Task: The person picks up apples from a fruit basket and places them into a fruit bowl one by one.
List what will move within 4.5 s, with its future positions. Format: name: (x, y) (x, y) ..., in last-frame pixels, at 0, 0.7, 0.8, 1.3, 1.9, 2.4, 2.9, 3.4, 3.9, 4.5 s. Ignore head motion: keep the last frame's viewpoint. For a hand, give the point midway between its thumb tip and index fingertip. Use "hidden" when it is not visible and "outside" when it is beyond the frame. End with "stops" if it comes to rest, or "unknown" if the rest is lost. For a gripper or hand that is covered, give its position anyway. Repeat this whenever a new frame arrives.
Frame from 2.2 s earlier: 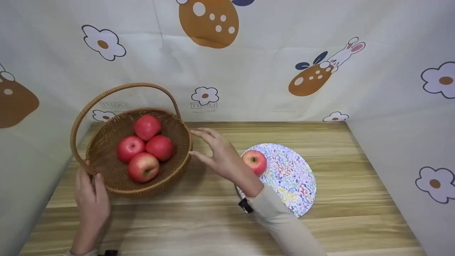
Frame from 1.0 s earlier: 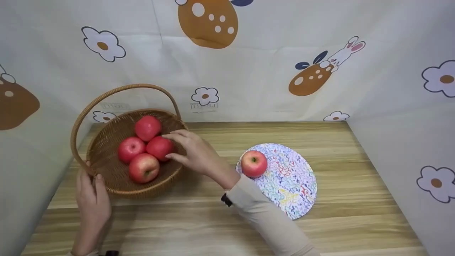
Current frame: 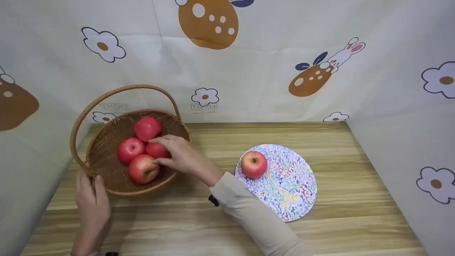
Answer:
right hand: (149, 153) (143, 157) (142, 157) (139, 160) (137, 164) (134, 167) (133, 172) (132, 174) stops

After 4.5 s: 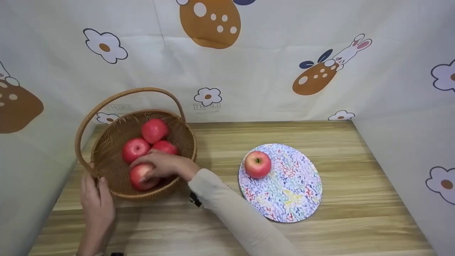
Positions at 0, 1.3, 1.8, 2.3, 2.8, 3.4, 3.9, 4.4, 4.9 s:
red apple with yellow patch: (145, 176) (142, 173) (142, 170) (143, 167) (144, 166) (140, 167) (141, 166) stops
right hand: (133, 177) (131, 171) (132, 167) (134, 163) (134, 162) (131, 163) (132, 161) (135, 160) (136, 161)

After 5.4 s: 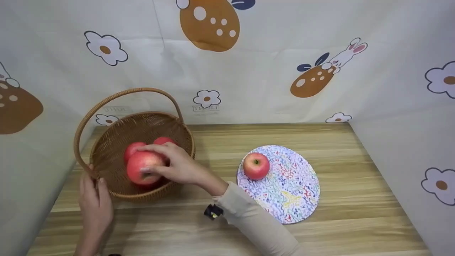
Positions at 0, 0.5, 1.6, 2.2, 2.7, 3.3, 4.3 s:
red apple with yellow patch: (146, 168) (151, 167) (160, 168) (165, 172) (172, 173) (180, 173) (190, 172)
right hand: (138, 163) (144, 162) (155, 163) (160, 167) (168, 168) (176, 168) (186, 166)

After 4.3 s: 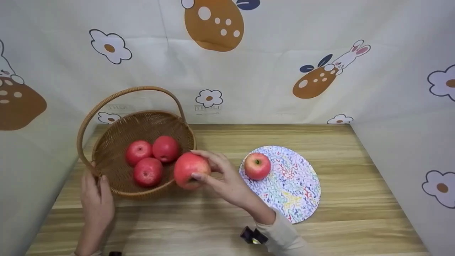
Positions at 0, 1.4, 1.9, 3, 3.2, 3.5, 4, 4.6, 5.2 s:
red apple with yellow patch: (192, 171) (205, 169) (208, 169) (218, 167) (219, 166) (221, 165) (226, 160) (233, 156) (244, 151)
right hand: (188, 165) (203, 164) (206, 164) (216, 162) (217, 161) (219, 160) (225, 155) (233, 150) (245, 144)

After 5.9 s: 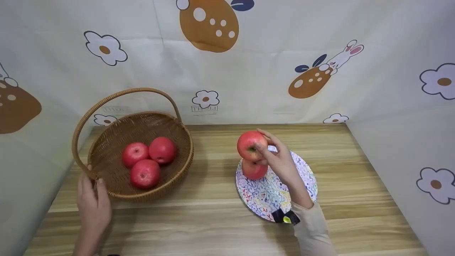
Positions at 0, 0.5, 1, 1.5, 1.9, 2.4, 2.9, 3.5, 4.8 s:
red apple with yellow patch: (252, 146) (260, 143) (266, 142) (271, 142) (274, 143) (277, 145) (278, 149) (276, 152) (274, 153)
right hand: (254, 139) (262, 137) (268, 137) (274, 136) (276, 135) (279, 138) (280, 141) (277, 143) (275, 145)

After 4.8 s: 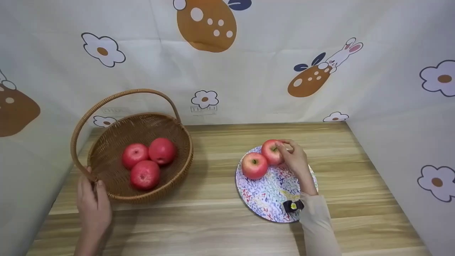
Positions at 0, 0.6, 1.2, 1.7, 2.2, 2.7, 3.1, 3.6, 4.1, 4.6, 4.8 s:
right hand: (275, 144) (276, 145) (277, 144) (277, 142) (278, 138) (273, 136) (263, 136) (254, 136) (242, 135) (228, 136) (222, 136)

